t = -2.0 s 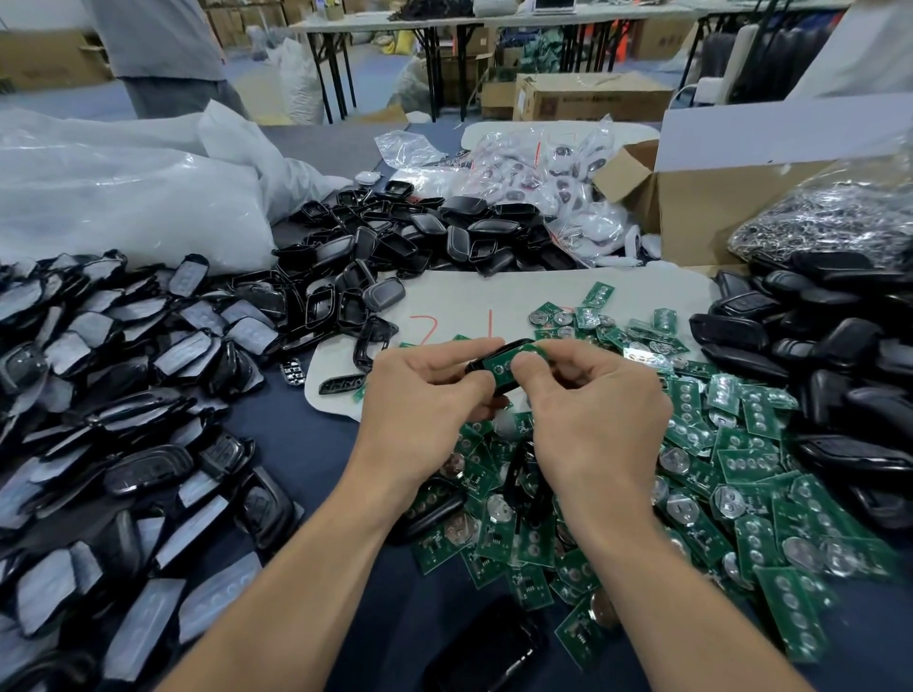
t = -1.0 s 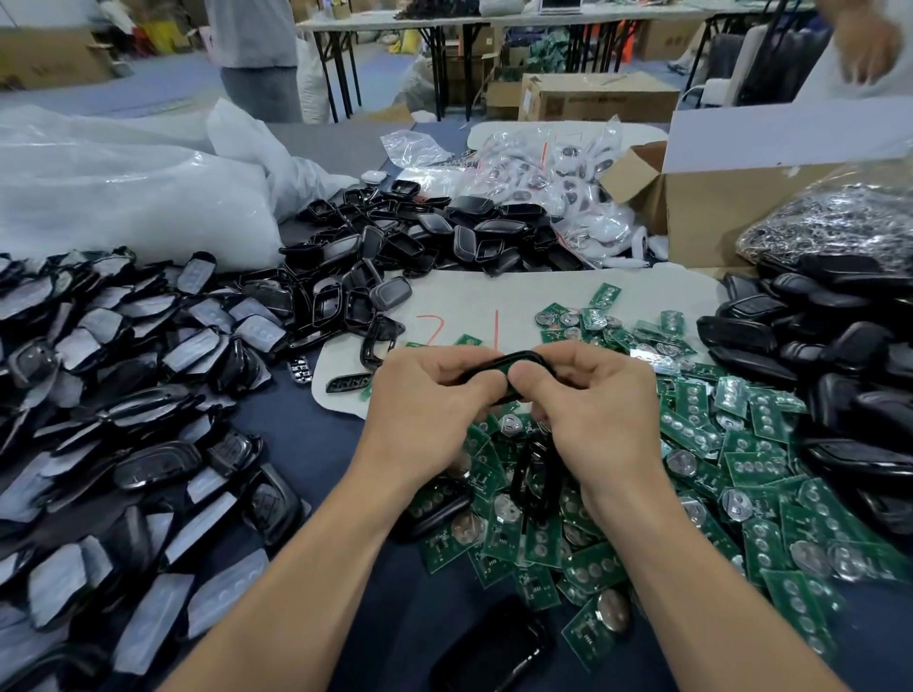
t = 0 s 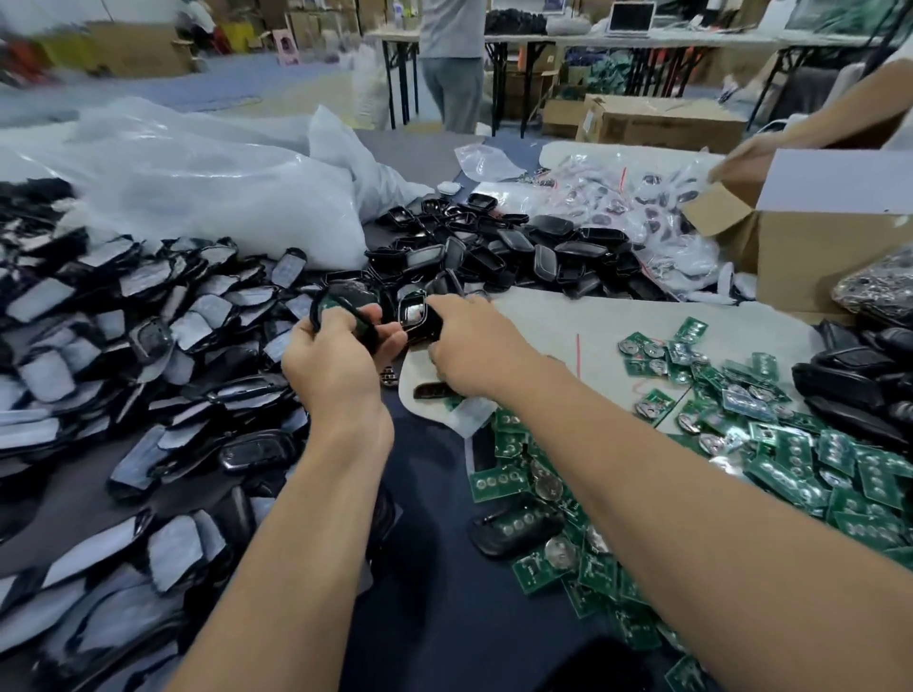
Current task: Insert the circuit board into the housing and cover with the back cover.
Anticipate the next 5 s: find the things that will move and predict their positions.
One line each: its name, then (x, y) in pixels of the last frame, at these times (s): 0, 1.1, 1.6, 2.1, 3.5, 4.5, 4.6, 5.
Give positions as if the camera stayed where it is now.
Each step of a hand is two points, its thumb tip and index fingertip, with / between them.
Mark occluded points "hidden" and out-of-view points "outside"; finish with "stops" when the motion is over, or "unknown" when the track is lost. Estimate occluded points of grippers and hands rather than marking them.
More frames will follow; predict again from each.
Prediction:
black key fob housing: (347, 320) (311, 317) (522, 377) (525, 367) (528, 369) (544, 381) (552, 380) (526, 383)
green circuit board: (344, 314) (320, 319) (528, 389) (526, 367) (528, 368) (542, 383) (552, 382) (526, 382)
black key fob cover with gray pad: hidden (393, 338) (588, 420) (592, 397) (604, 386) (607, 391) (609, 383) (605, 397)
black plastic fob frame: (418, 317) hidden (434, 366) stops
left hand: (348, 325)/(349, 314) (315, 325)/(314, 320) (534, 378)/(556, 388) (564, 386)/(568, 389) (579, 381)/(575, 386) (607, 392)/(602, 393) (626, 385)/(617, 383) (524, 372)/(557, 370)
right hand: (443, 343)/(432, 305) (421, 349)/(408, 341) (598, 453)/(594, 375) (589, 455)/(591, 381) (608, 410)/(606, 393) (580, 420)/(611, 377) (584, 417)/(608, 368) (607, 417)/(595, 371)

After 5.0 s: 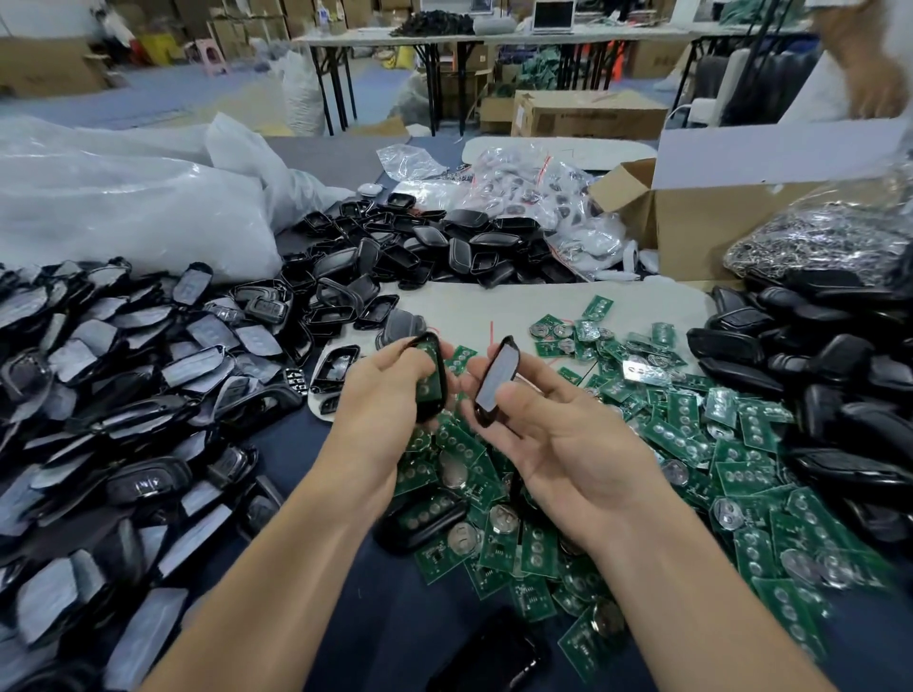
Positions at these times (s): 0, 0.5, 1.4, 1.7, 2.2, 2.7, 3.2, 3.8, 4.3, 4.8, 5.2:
black key fob housing: (428, 375) (459, 379) (471, 391) (475, 398) (478, 408) (491, 407) (492, 404) (479, 385) (483, 389) (472, 376) (459, 389)
green circuit board: (428, 374) (459, 366) hidden hidden hidden hidden hidden hidden hidden hidden hidden
black key fob cover with gray pad: (496, 380) (482, 379) (480, 390) (483, 396) (481, 404) (493, 404) (494, 401) (481, 380) (484, 383) (476, 375) (463, 388)
left hand: (427, 364)/(456, 359) (467, 378)/(472, 328) (489, 412)/(473, 347) (483, 417)/(470, 363) (455, 375)/(458, 363) (462, 374)/(475, 376) (459, 359)/(482, 375) (476, 383)/(485, 358) (485, 386)/(487, 349) (472, 335)/(501, 364) (449, 342)/(483, 375)
right hand: (496, 399)/(489, 356) (470, 414)/(473, 361) (462, 431)/(473, 388) (462, 433)/(456, 385) (471, 421)/(454, 363) (490, 424)/(462, 365) (489, 418)/(463, 366) (480, 393)/(477, 373) (487, 391)/(471, 368) (469, 392)/(470, 381) (458, 404)/(459, 396)

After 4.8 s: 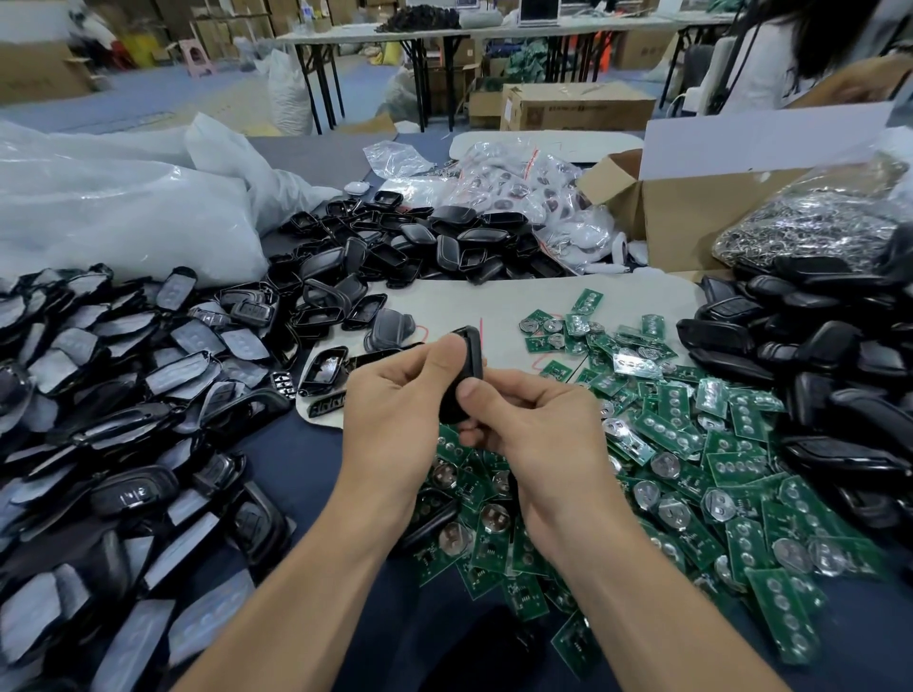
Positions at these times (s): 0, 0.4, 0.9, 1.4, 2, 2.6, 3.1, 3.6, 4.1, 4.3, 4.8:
black key fob cover with gray pad: (464, 374) (451, 387) (466, 371) (462, 374) (474, 382) hidden hidden hidden hidden hidden hidden
black key fob housing: hidden hidden hidden hidden hidden (374, 365) (375, 358) (428, 360) (480, 358) (468, 363) (472, 373)
green circuit board: hidden hidden hidden hidden hidden hidden (469, 341) (504, 362) (513, 352) (506, 360) (532, 371)
left hand: (457, 334)/(488, 362) (435, 341)/(470, 374) (416, 319)/(477, 348) (428, 333)/(470, 367) (449, 355)/(476, 364) (327, 337)/(325, 319) (370, 363)/(359, 314) (441, 369)/(454, 338) (470, 377)/(457, 295) (450, 366)/(452, 320) (462, 386)/(453, 349)
right hand: (457, 391)/(457, 380) (447, 404)/(447, 396) (457, 393)/(458, 384) (453, 402)/(454, 390) (462, 417)/(466, 404) (485, 366)/(456, 341) (486, 329)/(486, 380) (506, 350)/(493, 349) (496, 378)/(514, 355) (496, 368)/(502, 363) (525, 341)/(523, 350)

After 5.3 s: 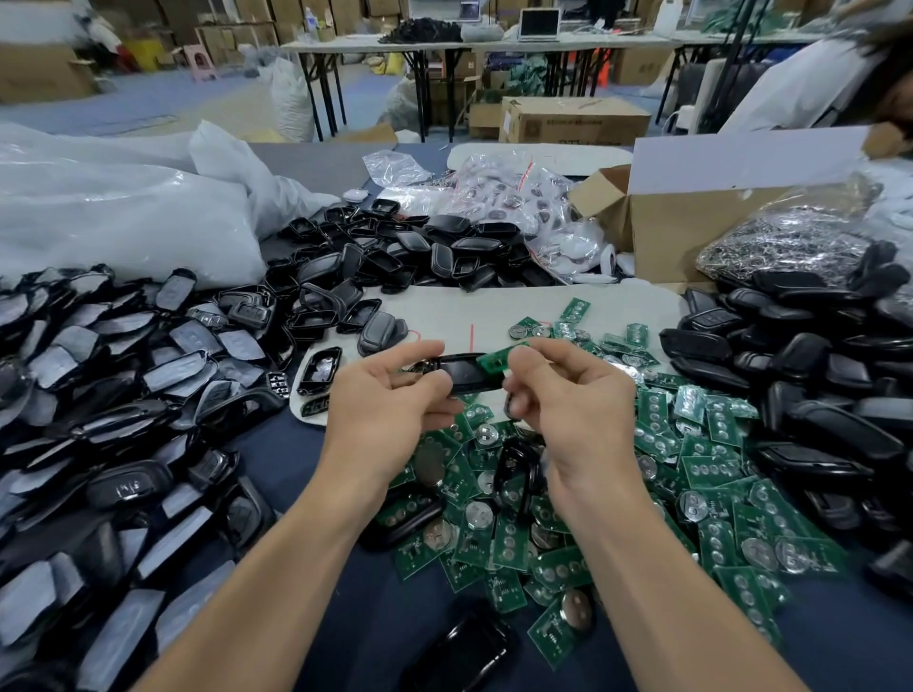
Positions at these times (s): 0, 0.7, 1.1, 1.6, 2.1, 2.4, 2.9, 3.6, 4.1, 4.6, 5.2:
black key fob housing: (462, 374) (465, 380) (461, 380) (464, 382) (464, 383) (467, 382) (465, 385) (463, 380) (460, 391) (250, 304) (134, 296)
green circuit board: (499, 360) (470, 380) (466, 385) (467, 385) (467, 386) (472, 383) (466, 386) (466, 383) (464, 392) (253, 295) (142, 289)
left hand: (442, 376)/(443, 344) (450, 387)/(470, 364) (457, 393)/(463, 362) (459, 399)/(464, 371) (457, 400)/(456, 370) (463, 384)/(464, 363) (439, 360)/(465, 369) (457, 394)/(458, 366) (465, 392)/(475, 341) (263, 311)/(264, 315) (157, 310)/(158, 307)
right hand: (510, 349)/(513, 346) (482, 370)/(486, 371) (474, 375)/(483, 381) (475, 370)/(491, 372) (478, 371)/(485, 374) (479, 367)/(494, 368) (480, 386)/(486, 367) (482, 379)/(486, 366) (477, 404)/(469, 371) (373, 374)/(340, 355) (257, 413)/(245, 373)

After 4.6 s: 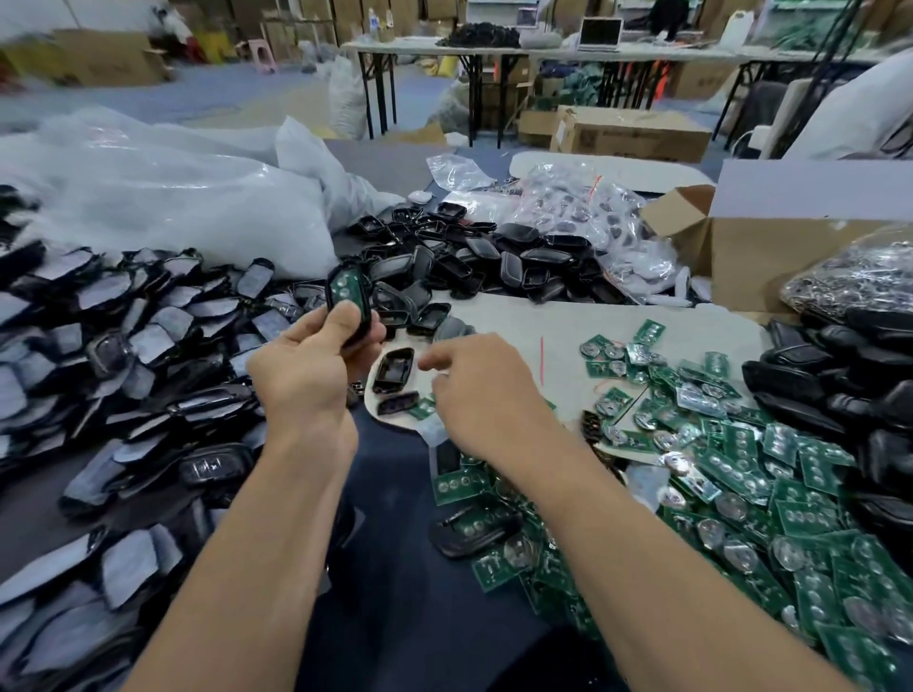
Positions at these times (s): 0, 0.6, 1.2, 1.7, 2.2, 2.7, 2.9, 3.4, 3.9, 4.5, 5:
black key fob housing: (348, 302) (249, 286) (209, 286) (196, 285) (213, 284) (225, 284) (228, 284) (240, 283) (238, 283) (243, 282) (485, 394)
green circuit board: (347, 293) (249, 279) (209, 277) (197, 276) (213, 273) (225, 273) (228, 273) (241, 273) (240, 274) (244, 273) (492, 392)
black key fob cover: hidden hidden hidden (311, 467) (311, 467) (311, 467) (311, 467) (311, 467) (315, 476) (337, 460) (526, 420)
translucent gray button pad: hidden hidden hidden (312, 392) (366, 445) (358, 451) (359, 450) (365, 442) (343, 456) (372, 439) (554, 393)
left hand: (352, 309)/(356, 313) (258, 300)/(261, 298) (223, 298)/(226, 296) (212, 297)/(219, 296) (228, 293)/(228, 294) (238, 293)/(239, 296) (242, 293)/(245, 295) (251, 291)/(251, 295) (251, 292)/(249, 294) (252, 294)/(250, 297) (482, 404)/(481, 396)
right hand: (449, 380)/(416, 358) (333, 406)/(323, 366) (276, 378)/(295, 366) (336, 383)/(322, 381) (399, 437)/(375, 443) (360, 465)/(380, 465) (366, 459)/(379, 456) (370, 439)/(361, 442) (348, 456)/(337, 457) (371, 459)/(356, 434) (529, 416)/(535, 381)

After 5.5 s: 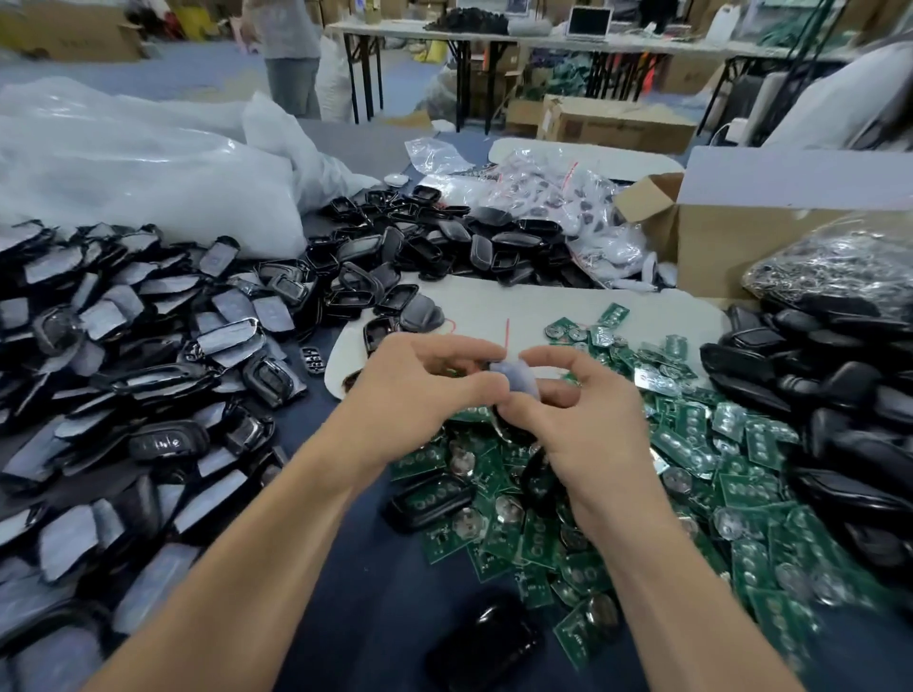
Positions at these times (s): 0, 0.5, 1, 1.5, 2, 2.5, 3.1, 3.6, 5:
black key fob cover: (511, 391) (496, 394) (508, 393) (519, 382) (515, 393) (514, 399) (506, 409) (503, 402) (496, 399)
translucent gray button pad: (515, 377) (496, 374) (509, 365) (531, 349) (509, 368) (511, 372) (503, 381) (510, 376) (494, 381)
left hand: (502, 384)/(507, 356) (476, 369)/(486, 371) (497, 380)/(499, 382) (484, 381)/(488, 385) (494, 396)/(499, 385) (494, 375)/(504, 375) (485, 384)/(491, 364) (488, 376)/(491, 360) (489, 386)/(504, 367)
right hand: (494, 404)/(515, 360) (506, 395)/(508, 371) (516, 383)/(524, 376) (529, 368)/(537, 362) (524, 376)/(528, 374) (517, 379)/(521, 392) (503, 397)/(514, 408) (508, 386)/(514, 383) (500, 401)/(513, 383)

